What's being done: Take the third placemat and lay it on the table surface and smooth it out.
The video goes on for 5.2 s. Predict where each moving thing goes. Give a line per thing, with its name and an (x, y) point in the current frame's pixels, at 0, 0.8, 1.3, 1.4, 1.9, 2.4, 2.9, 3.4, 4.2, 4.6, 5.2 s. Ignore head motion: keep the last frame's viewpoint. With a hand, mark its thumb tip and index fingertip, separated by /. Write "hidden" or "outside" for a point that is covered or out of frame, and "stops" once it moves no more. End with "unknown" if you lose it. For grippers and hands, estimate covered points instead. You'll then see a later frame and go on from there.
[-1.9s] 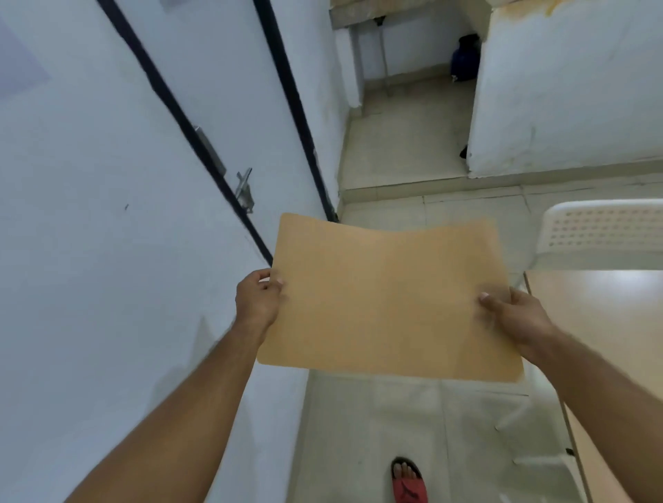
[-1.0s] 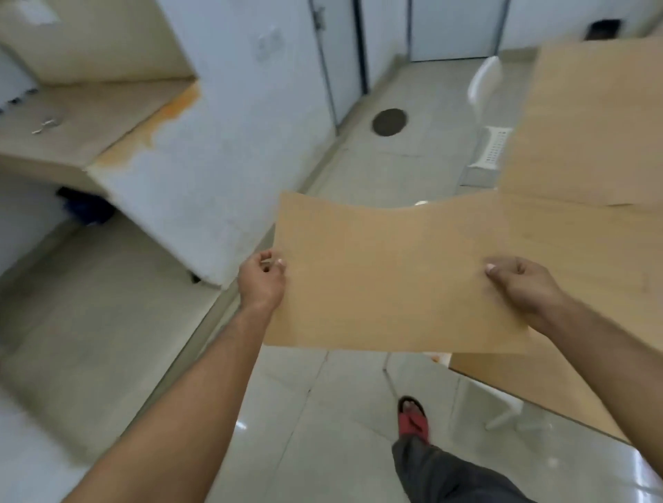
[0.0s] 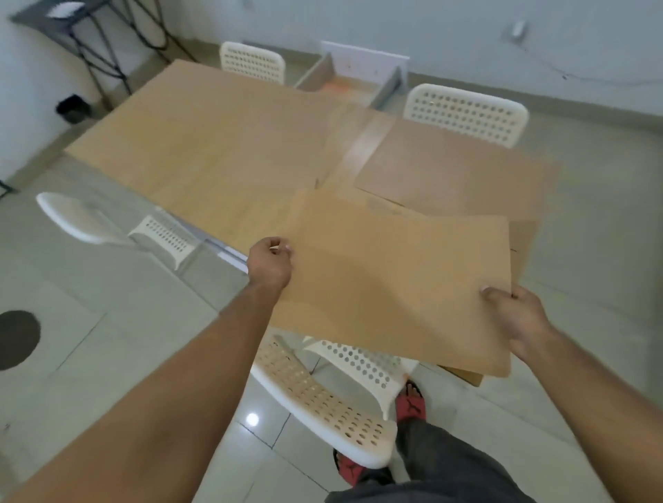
tan placemat: (394, 278) (389, 265) (399, 260) (400, 261) (404, 261) (406, 261) (405, 260) (407, 262) stops
left hand: (285, 243)/(283, 242) (309, 227)/(307, 221) (333, 235)/(320, 216) (337, 240)/(321, 219) (341, 241)/(327, 221) (341, 237)/(327, 219) (341, 236)/(327, 218) (342, 236)/(329, 216) (436, 278)/(438, 258) (436, 293)/(439, 272) (361, 256)/(362, 233)
right hand: (481, 288)/(480, 284) (476, 306)/(494, 296) (462, 306)/(490, 297) (460, 305)/(487, 295) (445, 304)/(485, 297) (443, 298)/(480, 287) (444, 296)/(480, 285) (444, 298)/(480, 286) (465, 261)/(490, 249) (447, 300)/(465, 285) (440, 316)/(458, 297)

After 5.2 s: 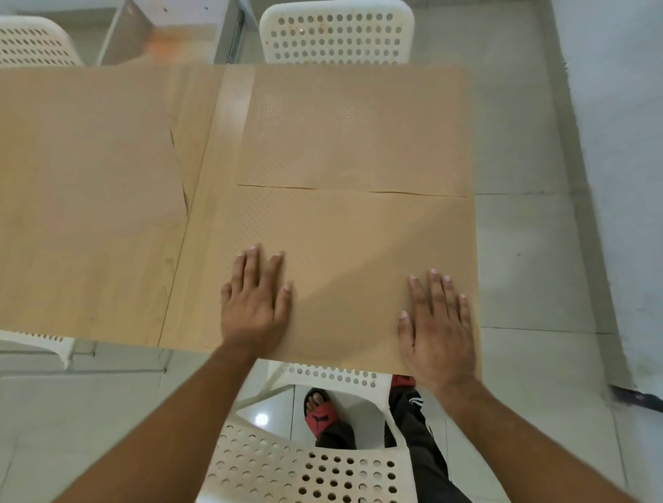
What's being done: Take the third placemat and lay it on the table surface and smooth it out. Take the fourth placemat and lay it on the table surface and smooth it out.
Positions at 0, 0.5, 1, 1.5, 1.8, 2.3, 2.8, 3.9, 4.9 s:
tan placemat: (350, 276) (363, 270) (369, 273) (358, 278) (352, 280) (360, 274) (366, 276) (342, 269) (342, 269)
left hand: (285, 283)/(274, 250) (284, 283)/(273, 253) (291, 257)/(282, 229) (292, 261)/(283, 230) (295, 257)/(285, 227) (297, 256)/(287, 225) (292, 304)/(279, 268) (42, 407)/(26, 366) outside/(2, 237)
right hand: (408, 316)/(420, 281) (300, 247)/(314, 214) (301, 250)/(312, 215) (331, 244)/(340, 209) (421, 238)/(443, 207) (312, 266)/(327, 231) (309, 270)/(320, 230) (95, 381)/(119, 323) (79, 227)/(121, 217)

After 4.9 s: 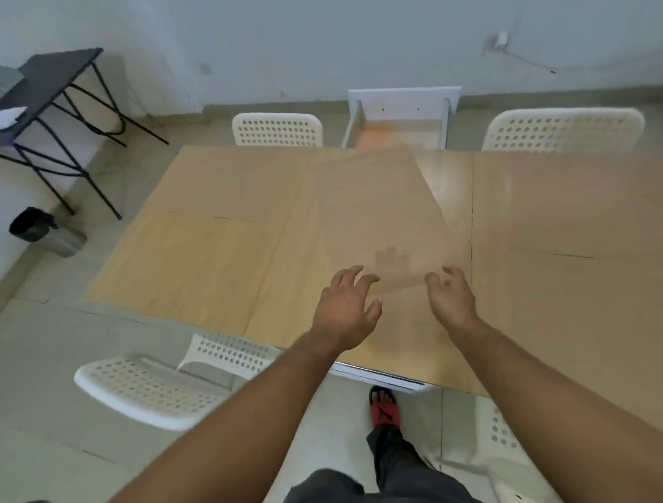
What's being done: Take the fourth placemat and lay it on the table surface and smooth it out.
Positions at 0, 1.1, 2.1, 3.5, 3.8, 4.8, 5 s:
tan placemat: (385, 218) (382, 220) (359, 223) (210, 279) (152, 316) (186, 265) (194, 266)
left hand: (377, 298)/(374, 275) (414, 283)/(417, 259) (332, 190)/(316, 171) (19, 287)/(22, 288) outside (28, 244)/(36, 241) (57, 240)/(65, 237)
right hand: (430, 274)/(442, 269) (423, 258)/(426, 258) (397, 255)/(395, 246) (253, 249)/(252, 257) (188, 288)/(184, 285) (200, 267)/(214, 262) (207, 260)/(222, 258)

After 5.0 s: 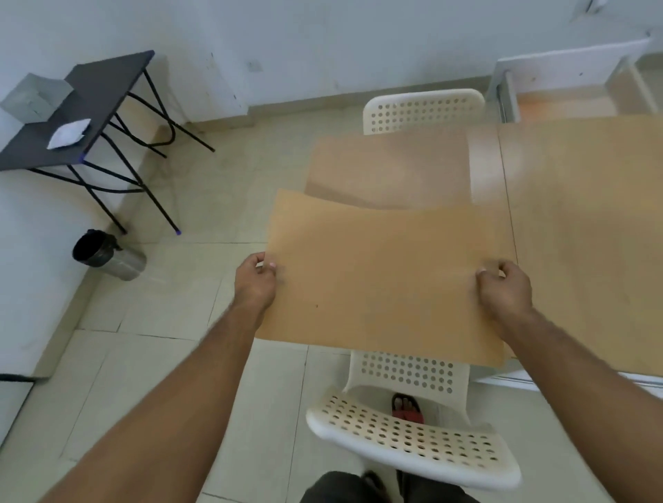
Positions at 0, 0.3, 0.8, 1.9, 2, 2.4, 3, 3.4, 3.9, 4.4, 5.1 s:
tan placemat: (381, 278) (384, 288) (390, 287) (387, 287) (386, 287) (385, 287) (386, 286) (384, 288) (383, 293) (378, 287) (398, 292)
left hand: (271, 261)/(274, 257) (282, 271)/(283, 268) (290, 266)/(282, 253) (310, 266)/(290, 258) (310, 267)/(291, 256) (308, 268)/(291, 257) (320, 255)/(302, 238) (408, 262)/(408, 242) (414, 275)/(415, 258) (342, 277)/(329, 253) (332, 251)/(322, 232)
right hand: (481, 268)/(484, 263) (469, 272)/(470, 267) (464, 266)/(481, 257) (420, 276)/(450, 254) (419, 277)/(448, 254) (414, 276)/(443, 252) (413, 267)/(440, 245) (422, 234)/(444, 214) (426, 292)/(439, 267) (425, 292)/(438, 268) (351, 254)/(356, 232)

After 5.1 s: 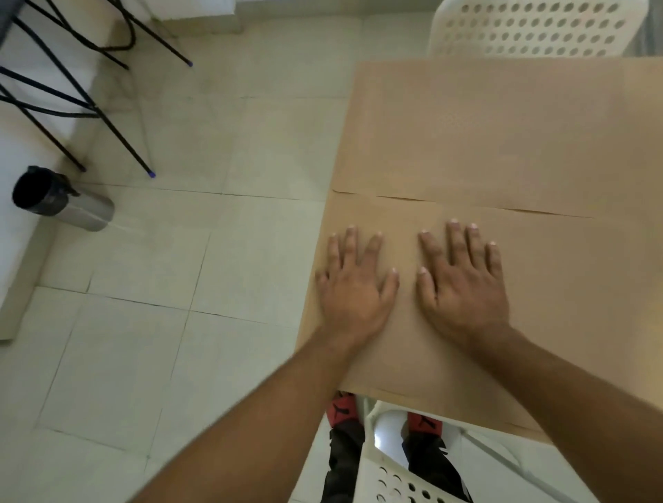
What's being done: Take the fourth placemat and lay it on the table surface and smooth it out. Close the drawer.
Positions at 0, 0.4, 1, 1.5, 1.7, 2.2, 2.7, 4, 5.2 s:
tan placemat: (466, 311) (472, 311) (439, 308) (447, 286) stops
left hand: (393, 266)/(375, 230) (403, 251)/(392, 216) (408, 249)/(397, 214) (441, 267)/(416, 225) (387, 283)/(364, 238) outside outside outside outside
right hand: (424, 271)/(430, 233) (420, 270)/(422, 231) (558, 263)/(592, 231) (493, 308)/(529, 258) (417, 310)/(450, 240) (59, 297)/(90, 221) (47, 88)/(73, 30) outside outside

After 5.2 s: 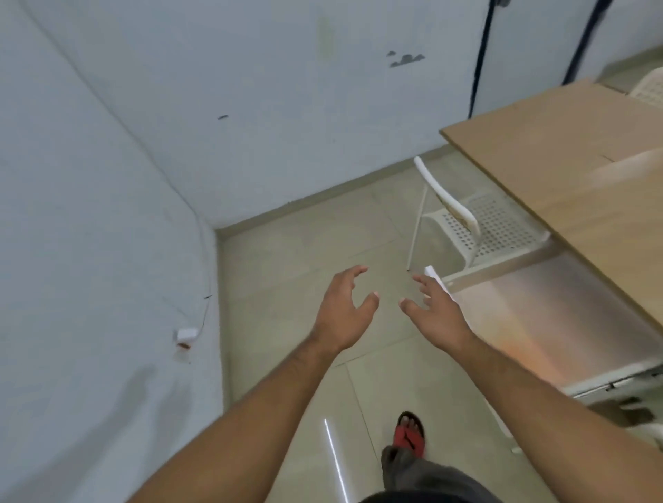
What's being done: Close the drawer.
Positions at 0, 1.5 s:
white table drawer: (544, 327) (575, 301)
left hand: (376, 294)/(366, 268) (518, 234)/(503, 266)
right hand: (401, 301)/(412, 276) (562, 306)/(549, 314)

